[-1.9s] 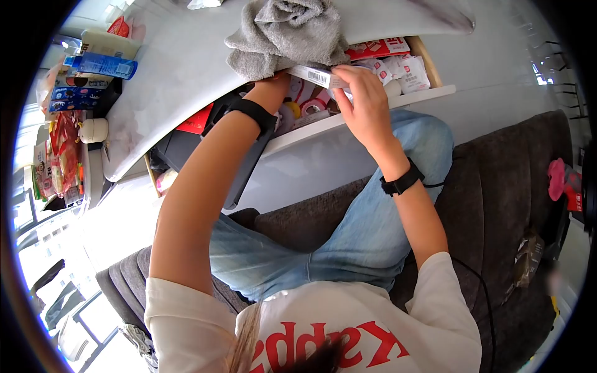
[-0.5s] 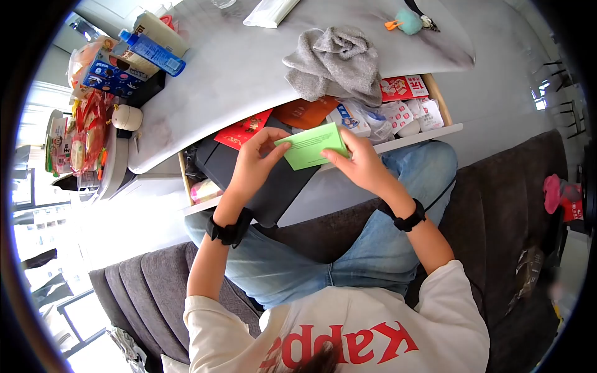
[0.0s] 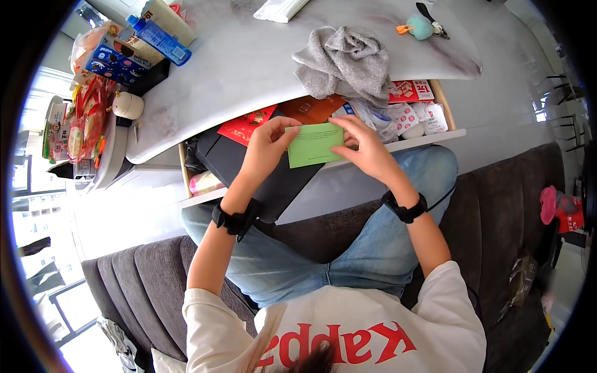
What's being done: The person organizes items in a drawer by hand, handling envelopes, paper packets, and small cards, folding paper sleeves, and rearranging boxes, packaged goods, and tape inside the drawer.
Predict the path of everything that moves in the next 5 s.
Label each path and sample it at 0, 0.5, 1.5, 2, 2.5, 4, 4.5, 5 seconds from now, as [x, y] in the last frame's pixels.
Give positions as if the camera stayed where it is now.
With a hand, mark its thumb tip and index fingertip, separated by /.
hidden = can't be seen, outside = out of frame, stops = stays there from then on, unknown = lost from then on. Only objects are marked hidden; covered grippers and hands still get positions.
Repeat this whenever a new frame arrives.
bright green paper envelope: [315, 145] [312, 135] [319, 143] [319, 130] [325, 136] [322, 147] [323, 147] [327, 149]
left hand: [297, 129]/[299, 127] [312, 143]/[303, 119] [316, 154]/[314, 130] [308, 139]/[306, 123] [305, 146]/[307, 135] [314, 143]/[311, 140] [312, 137]/[311, 136] [322, 145]/[316, 130]
right hand: [335, 150]/[331, 121] [335, 141]/[336, 123] [335, 143]/[338, 140] [353, 116]/[340, 117] [353, 130]/[345, 132] [331, 149]/[335, 142] [332, 157]/[337, 132] [349, 134]/[350, 123]

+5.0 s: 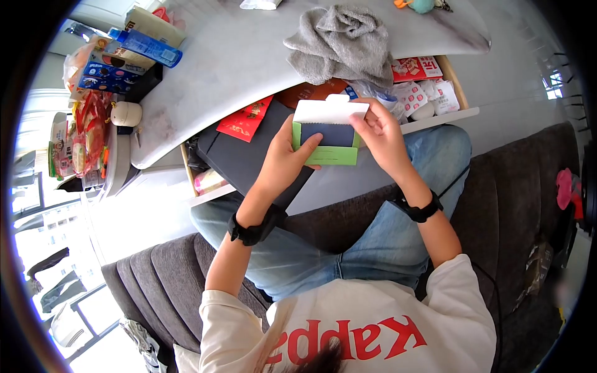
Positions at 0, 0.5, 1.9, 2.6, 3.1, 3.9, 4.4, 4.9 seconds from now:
bright green paper envelope: [326, 138] [321, 140] [335, 145] [340, 150] [341, 157] [372, 187] [382, 163] [368, 134]
reddish-brown booklet: [311, 92] [311, 92] [311, 92] [311, 92] [311, 92] [311, 92] [331, 89] [320, 85]
left hand: [320, 134]/[314, 118] [278, 115]/[306, 109] [325, 159]/[325, 120] [328, 167]/[322, 111] [336, 169]/[326, 119] [357, 190]/[363, 146] [326, 114]/[332, 105] [325, 111]/[322, 103]
right hand: [349, 120]/[350, 108] [362, 121]/[345, 118] [343, 153]/[333, 124] [345, 160]/[337, 140] [347, 166]/[332, 145] [375, 179]/[358, 183] [385, 154]/[379, 143] [369, 128]/[376, 120]

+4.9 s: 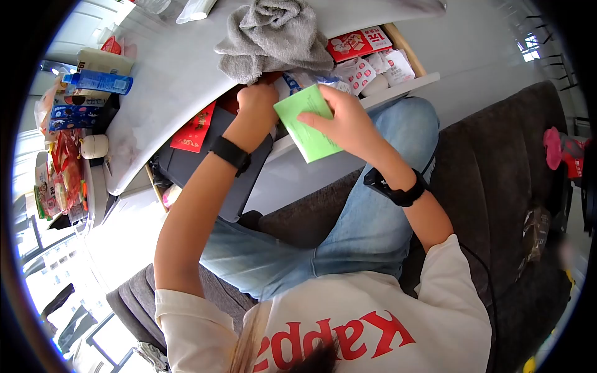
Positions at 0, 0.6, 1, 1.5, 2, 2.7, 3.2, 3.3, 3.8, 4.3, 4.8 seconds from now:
bright green paper envelope: [310, 123] [323, 93] [277, 95] [284, 94] stops
small white and blue box: [292, 86] [286, 87] [280, 79] hidden hidden hidden hidden hidden hidden hidden hidden
pale green packet with cat picture: hidden [248, 95] [245, 93] [259, 123] [348, 82] [354, 73] [329, 82] [323, 84] [312, 95] [308, 97] [286, 100]
stack of red and white coupons: [358, 44] [358, 44] [358, 44] [358, 44] [355, 48] [341, 49] [351, 60] [353, 59] [345, 63] [370, 55] [371, 49]
reddish-brown booklet: [261, 82] [255, 88] [251, 92] [245, 97] stops
left hand: [269, 107]/[267, 100] [228, 98]/[222, 101] [227, 104]/[222, 103] [230, 140]/[229, 135] [325, 82]/[324, 79] [330, 78]/[329, 66] [311, 104]/[296, 67] [304, 106]/[289, 69] [292, 117]/[281, 87] [291, 115]/[282, 89] [265, 123]/[256, 94]
right hand: [303, 118]/[312, 107] [316, 87]/[332, 82] [283, 106]/[277, 90] [322, 79]/[325, 74] [367, 60]/[363, 51] [362, 53]/[354, 39] [369, 54]/[356, 43] [368, 53]/[359, 46] [339, 52]/[354, 40] [332, 51]/[353, 34] [330, 45]/[358, 27]

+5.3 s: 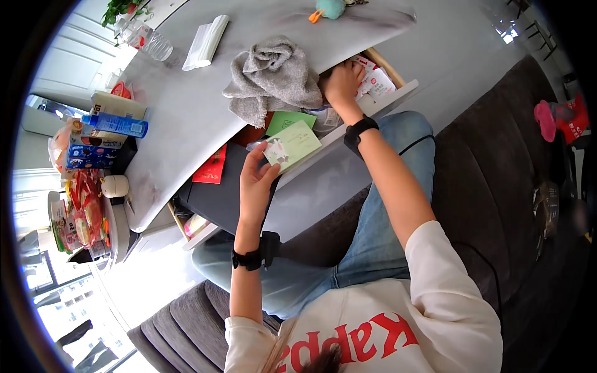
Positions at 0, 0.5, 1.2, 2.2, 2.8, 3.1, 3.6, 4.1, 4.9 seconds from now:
pale green packet with cat picture: [292, 145] [302, 162] [306, 169] [300, 173] [310, 174] [311, 171] [305, 179] [302, 188] [292, 163]
pale green packets with cat picture: hidden hidden hidden hidden [341, 77] [328, 139] [311, 177] [312, 187] [314, 170]
stack of red and white coupons: [360, 71] [366, 80] [354, 91] stops
left hand: [277, 166]/[267, 143] [288, 181]/[278, 157] [293, 188]/[283, 165] [287, 189]/[279, 165] [290, 188]/[293, 170] [285, 178]/[292, 165] [292, 190]/[289, 178] [296, 198]/[276, 170] [282, 192]/[283, 173]
right hand: [324, 75]/[334, 61] [331, 89]/[336, 79] [333, 92]/[331, 87] [338, 79]/[337, 77] [366, 79]/[366, 72] [368, 147]/[372, 143] [333, 177]/[332, 155] [324, 177]/[321, 159] [317, 186]/[315, 167]

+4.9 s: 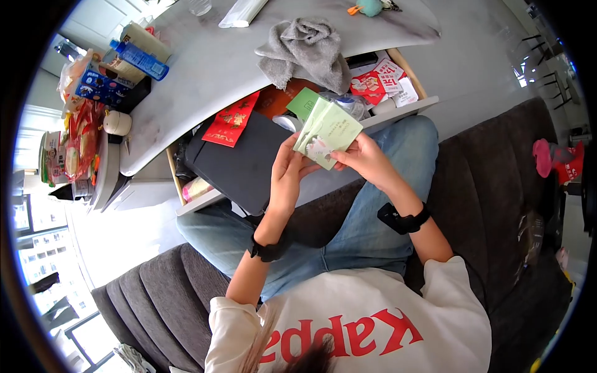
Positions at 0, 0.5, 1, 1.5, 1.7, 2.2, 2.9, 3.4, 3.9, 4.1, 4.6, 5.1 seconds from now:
pale green packet with cat picture: [314, 125] [339, 124] [360, 130] [401, 86] [423, 83] [429, 90] [428, 89] [408, 88] [393, 120] [381, 105] [382, 102] [376, 92]
pale green packets with cat picture: [333, 136] [348, 131] [365, 127] [403, 86] [424, 81] [431, 89] [430, 89] [410, 88] [397, 120] [383, 106] [383, 101] [380, 97]
stack of red and white coupons: [376, 83] [376, 83] [376, 83] [376, 83] [384, 77] [382, 76] [378, 81] [371, 67] [385, 79] [404, 88] [405, 90] [398, 87]
left hand: [299, 149]/[302, 134] [327, 142]/[326, 126] [348, 144]/[344, 123] [376, 100]/[371, 82] [393, 102]/[378, 71] [383, 96]/[375, 66] [377, 94]/[369, 70] [371, 86]/[371, 67] [373, 106]/[371, 69] [383, 125]/[392, 94] [381, 126]/[391, 107] [367, 116]/[370, 105]
right hand: [334, 151]/[333, 135] [349, 147]/[345, 138] [381, 132]/[372, 129] [421, 87]/[417, 101] [440, 87]/[435, 98] [447, 95]/[442, 104] [446, 95]/[441, 105] [425, 86]/[420, 97] [420, 108]/[402, 98] [408, 102]/[392, 90] [405, 104]/[391, 98] [400, 106]/[391, 95]

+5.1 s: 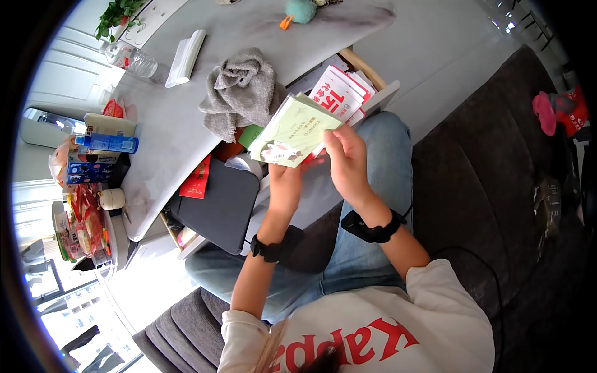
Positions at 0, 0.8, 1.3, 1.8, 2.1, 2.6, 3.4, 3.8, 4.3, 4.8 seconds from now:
pale green packet with cat picture: [292, 129] [361, 108] [347, 104] [348, 96] [334, 78] [328, 74] [326, 80] [324, 64] stops
pale green packets with cat picture: [298, 132] [363, 109] [348, 105] [349, 97] [335, 79] [330, 74] [327, 81] [325, 65] stops
stack of red and white coupons: [336, 99] [325, 103] [326, 120] [329, 116] [319, 99] [315, 97] [311, 104] [310, 97] [307, 88] [305, 80]
left hand: [302, 149]/[305, 133] [315, 115]/[304, 104] [323, 124]/[314, 111] [328, 115]/[318, 101] [318, 92]/[309, 84] [313, 101]/[295, 79] [302, 115]/[293, 91] [298, 120]/[291, 94] [287, 115]/[266, 102] [289, 106]/[275, 92]
right hand: [324, 134]/[313, 124] [388, 104]/[374, 100] [370, 104]/[362, 96] [355, 94]/[358, 84] [338, 74]/[342, 72] [334, 72]/[341, 68] [332, 79]/[337, 76] [313, 69]/[331, 68] [312, 72]/[337, 68] [320, 77]/[345, 64]

